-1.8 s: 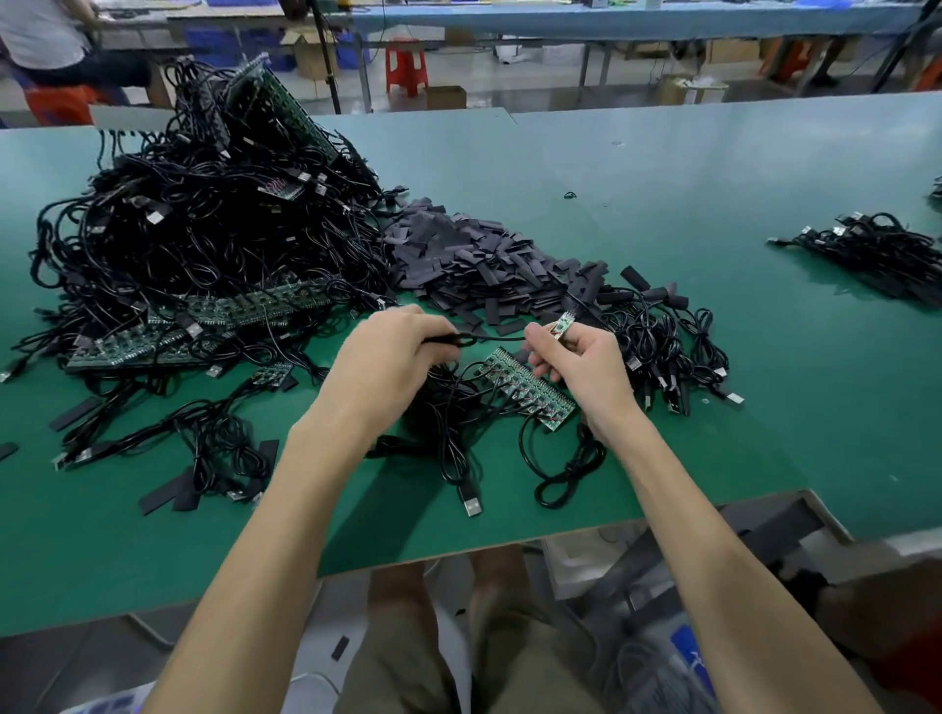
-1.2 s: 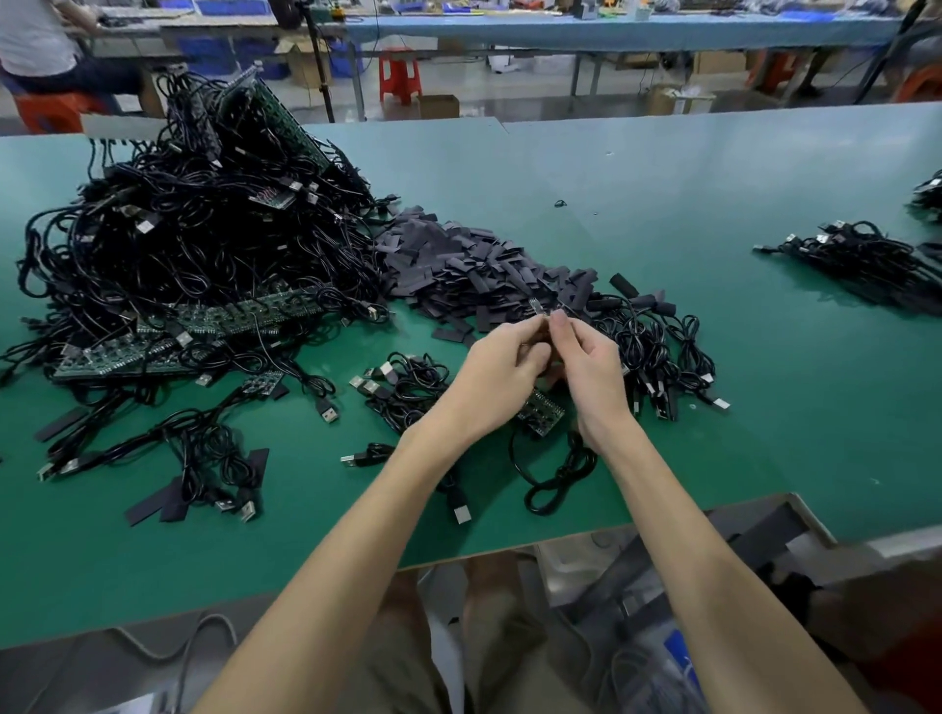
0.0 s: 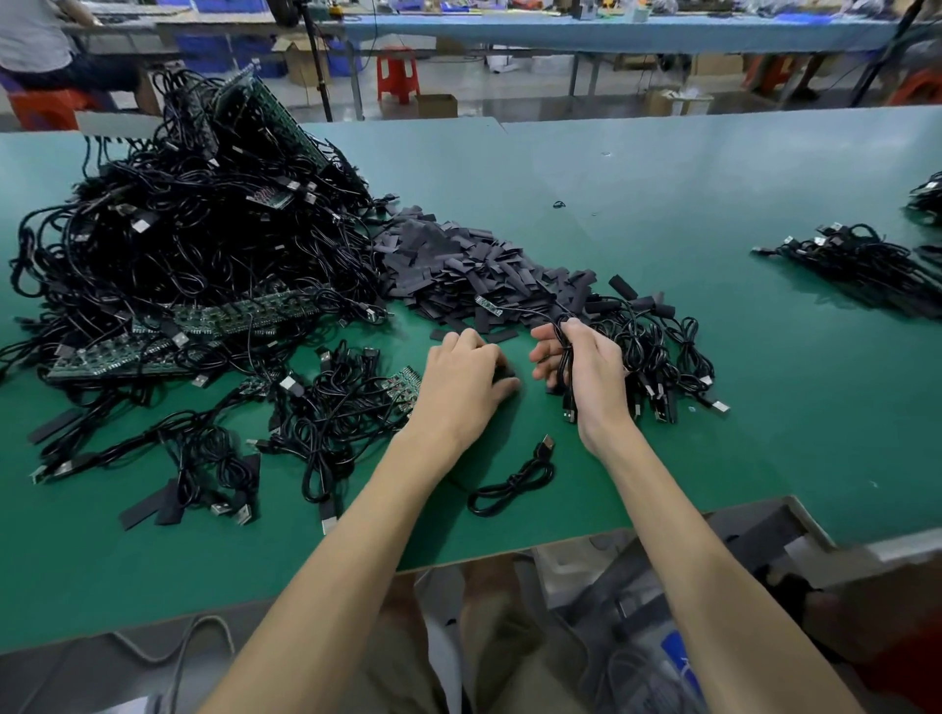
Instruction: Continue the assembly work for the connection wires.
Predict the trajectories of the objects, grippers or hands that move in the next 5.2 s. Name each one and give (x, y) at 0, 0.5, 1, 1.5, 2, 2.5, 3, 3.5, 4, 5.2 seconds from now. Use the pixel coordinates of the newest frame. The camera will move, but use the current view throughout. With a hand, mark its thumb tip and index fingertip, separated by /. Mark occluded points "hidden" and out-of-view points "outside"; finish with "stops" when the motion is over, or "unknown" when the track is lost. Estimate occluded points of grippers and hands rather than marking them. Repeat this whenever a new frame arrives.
black USB cable with small circuit board: (565, 353) (563, 353) (554, 329) (550, 327) (561, 347) (541, 321) (564, 318) (557, 324) (559, 319) (567, 318)
flat black casing sleeve: (502, 371) (460, 351) (443, 346) (441, 364) (453, 364) (464, 363) (476, 363) (481, 368) (491, 366) (493, 365)
left hand: (517, 375)/(502, 361) (446, 330)/(454, 328) (427, 316)/(459, 323) (456, 326)/(464, 324) (466, 333)/(478, 323) (488, 346)/(489, 353) (492, 373)/(497, 355) (500, 380)/(498, 350) (504, 374)/(503, 343) (507, 371)/(496, 356)
right hand: (569, 326)/(535, 340) (555, 328)/(525, 349) (539, 327)/(531, 348) (536, 329)/(536, 336) (491, 357)/(480, 352) (508, 340)/(500, 329) (534, 335)/(533, 346) (520, 342)/(522, 357) (526, 340)/(528, 349) (539, 332)/(541, 347)

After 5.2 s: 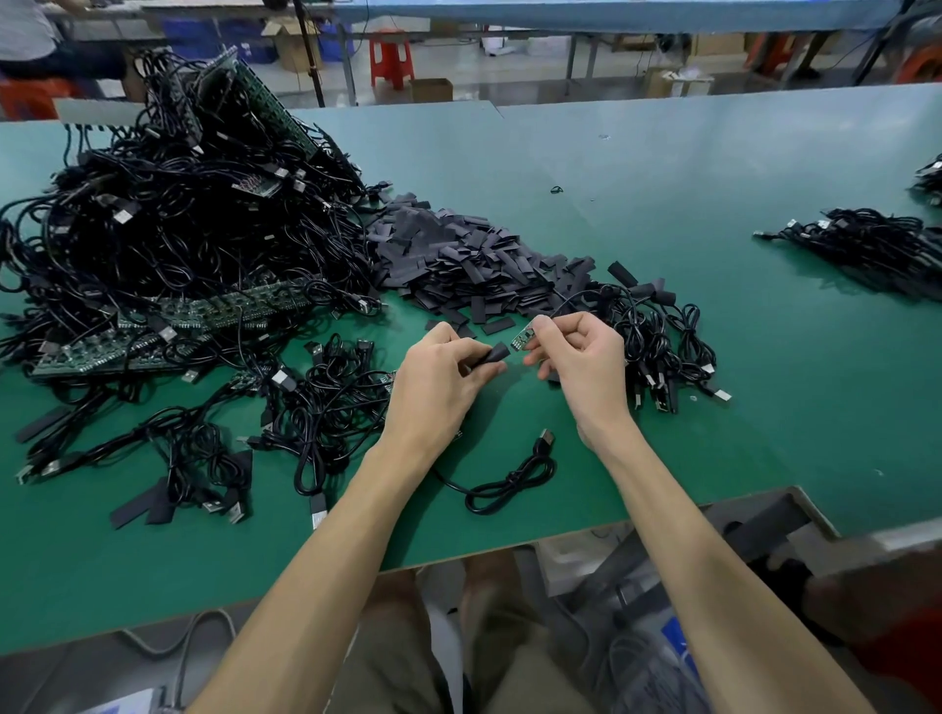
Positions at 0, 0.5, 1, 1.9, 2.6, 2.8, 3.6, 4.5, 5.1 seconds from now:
black USB cable with small circuit board: (565, 306) (564, 309) (564, 312) (564, 312) (562, 312) (562, 312) (551, 320) stops
right hand: (537, 321)/(539, 336) (529, 325)/(532, 341) (521, 334)/(526, 347) (530, 332)/(533, 347) (525, 337)/(534, 351) (525, 338)/(535, 352) (504, 343)/(511, 365) (508, 341)/(516, 349) (514, 336)/(511, 349)

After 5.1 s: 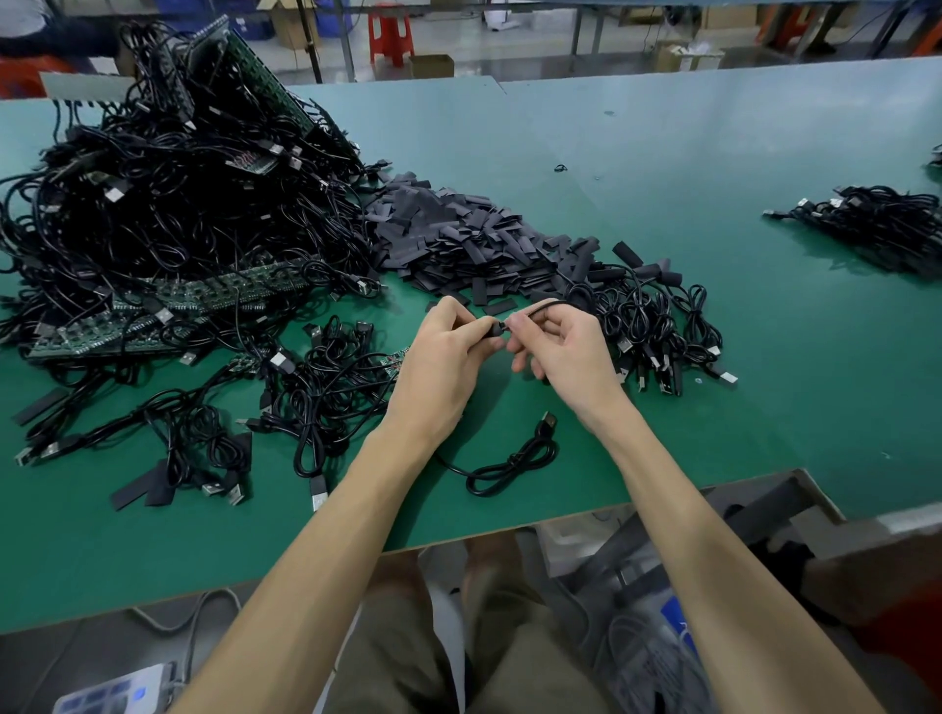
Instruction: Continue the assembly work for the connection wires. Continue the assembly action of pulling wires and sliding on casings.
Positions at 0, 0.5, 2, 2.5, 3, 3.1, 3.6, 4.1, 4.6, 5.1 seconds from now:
black USB cable with small circuit board: (556, 300) (562, 295) (560, 295) (569, 287) (566, 283) (564, 273) (634, 174) hidden hidden hidden
flat black casing sleeve: (493, 330) (503, 316) (493, 341) (494, 353) (498, 352) (499, 351) hidden hidden hidden hidden
flat black casing sleeve: hidden hidden hidden hidden (482, 373) (482, 373) (482, 373) (487, 361) (493, 350) (498, 339)
left hand: (495, 336)/(488, 336) (498, 338)/(494, 300) (503, 354)/(493, 347) (506, 358)/(499, 349) (514, 327)/(512, 341) (515, 309)/(523, 326) (650, 250)/(640, 247) (522, 304)/(540, 293) (466, 389)/(457, 361) (471, 339)/(485, 328)
right hand: (515, 318)/(511, 331) (534, 303)/(529, 320) (526, 301)/(517, 295) (542, 285)/(539, 324) (542, 285)/(509, 309) (555, 282)/(519, 298) (534, 352)/(534, 327) (516, 347)/(498, 337) (517, 337)/(501, 325) (523, 339)/(516, 320)

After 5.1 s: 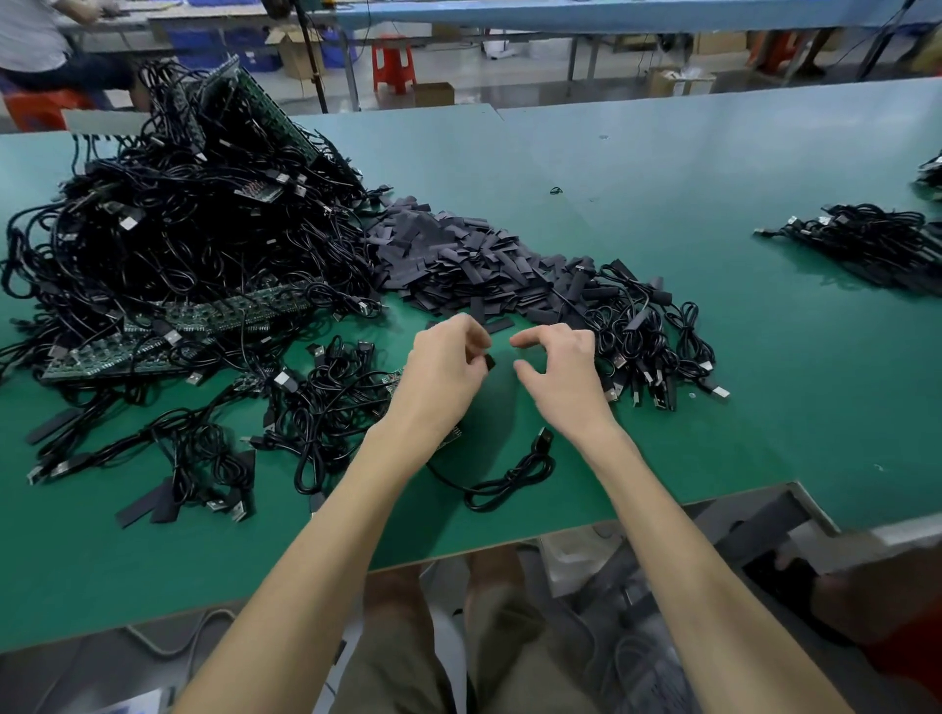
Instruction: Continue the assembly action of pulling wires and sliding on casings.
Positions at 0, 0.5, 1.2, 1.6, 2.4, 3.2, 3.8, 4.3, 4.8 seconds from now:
green circuit board strip with attached cables: (390, 387) (390, 387) (390, 387) (390, 387) (418, 411) (459, 374) (462, 364) stops
flat black casing sleeve: (487, 361) (481, 356) (480, 353) (525, 356) (519, 353) (530, 366) (515, 371) stops
left hand: (469, 358)/(482, 347) (471, 351)/(477, 344) (486, 359)/(488, 347) (475, 352)/(489, 335) (413, 369)/(403, 360) (445, 354)/(432, 333) (440, 338)/(432, 335) (428, 345)/(431, 339) (443, 339)/(439, 343)
right hand: (520, 357)/(512, 339) (515, 359)/(528, 339) (512, 363)/(524, 358) (528, 349)/(526, 345) (517, 351)/(523, 348) (509, 354)/(483, 355) (480, 369)/(490, 374) (481, 367)/(489, 371) (485, 367)/(497, 376)

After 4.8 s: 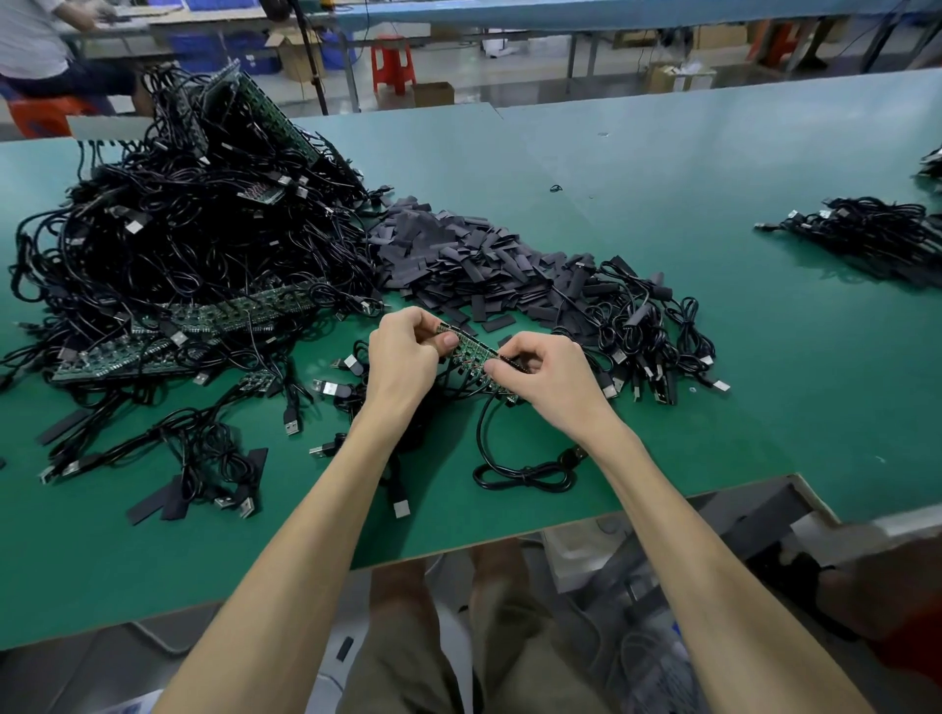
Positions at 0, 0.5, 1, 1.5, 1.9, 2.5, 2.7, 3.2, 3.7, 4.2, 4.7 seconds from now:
green circuit board strip with attached cables: (469, 361) (471, 366) (472, 369) (487, 376) (495, 378) (504, 382) (501, 384) stops
flat black casing sleeve: (520, 362) (525, 361) (525, 361) (516, 357) (534, 352) (537, 350) (533, 353) (534, 353) (536, 353) (528, 350) (525, 345)
black USB cable with small circuit board: hidden hidden hidden (425, 318) (473, 358) (481, 370) (483, 374) (479, 376) (480, 376) (476, 378) (484, 379)
left hand: (445, 336)/(441, 341) (452, 338)/(459, 339) (441, 335)/(451, 350) (438, 257)/(445, 252) (503, 313)/(496, 315) (492, 333)/(490, 335) (486, 337)/(483, 342) (495, 334)/(494, 341) (509, 340)/(500, 344) (499, 325)/(490, 338) (495, 331)/(491, 341)
right hand: (487, 364)/(499, 373) (484, 360)/(488, 358) (482, 364)/(485, 363) (487, 363)/(491, 351) (500, 344)/(493, 337) (501, 340)/(502, 346) (496, 352)/(502, 353) (500, 351)/(513, 360) (505, 353)/(520, 364) (492, 352)/(501, 346) (501, 345)/(502, 341)

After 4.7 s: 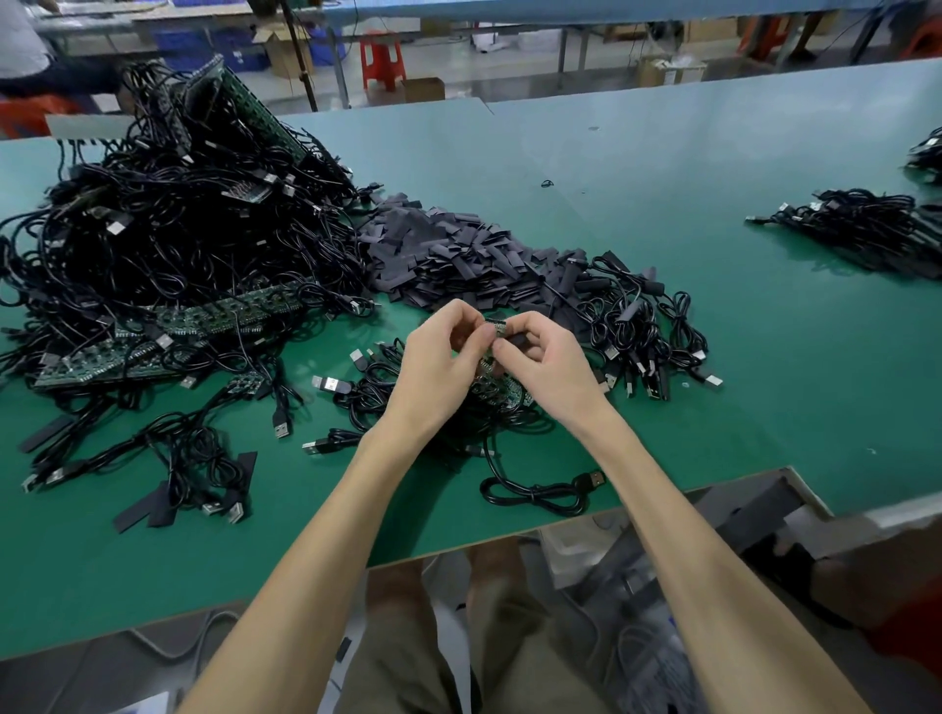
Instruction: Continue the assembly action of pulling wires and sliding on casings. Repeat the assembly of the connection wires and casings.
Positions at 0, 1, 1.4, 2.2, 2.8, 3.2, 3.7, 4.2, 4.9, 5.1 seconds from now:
green circuit board strip with attached cables: (493, 387) (487, 396) (486, 392) (510, 403) (437, 394) stops
flat black casing sleeve: (518, 342) (516, 356) (514, 352) (525, 331) (533, 315) (504, 336) (501, 350) stops
black USB cable with small circuit board: (477, 377) (467, 394) (464, 395) (471, 453) (416, 444) (414, 459) stops
left hand: (488, 329)/(483, 338) (478, 350)/(473, 353) (489, 319)/(489, 322) (541, 331)/(555, 338) (455, 339)/(456, 341) (462, 347)/(454, 337) (466, 360)/(469, 347) (459, 352)/(469, 337) stops
right hand: (493, 342)/(495, 339) (490, 357)/(499, 363) (482, 353)/(489, 354) (535, 361)/(511, 357) (532, 329)/(526, 300) (513, 334)/(497, 324) (493, 358)/(487, 344) (490, 354)/(483, 337) (495, 353)/(487, 351) (497, 351)/(491, 351)

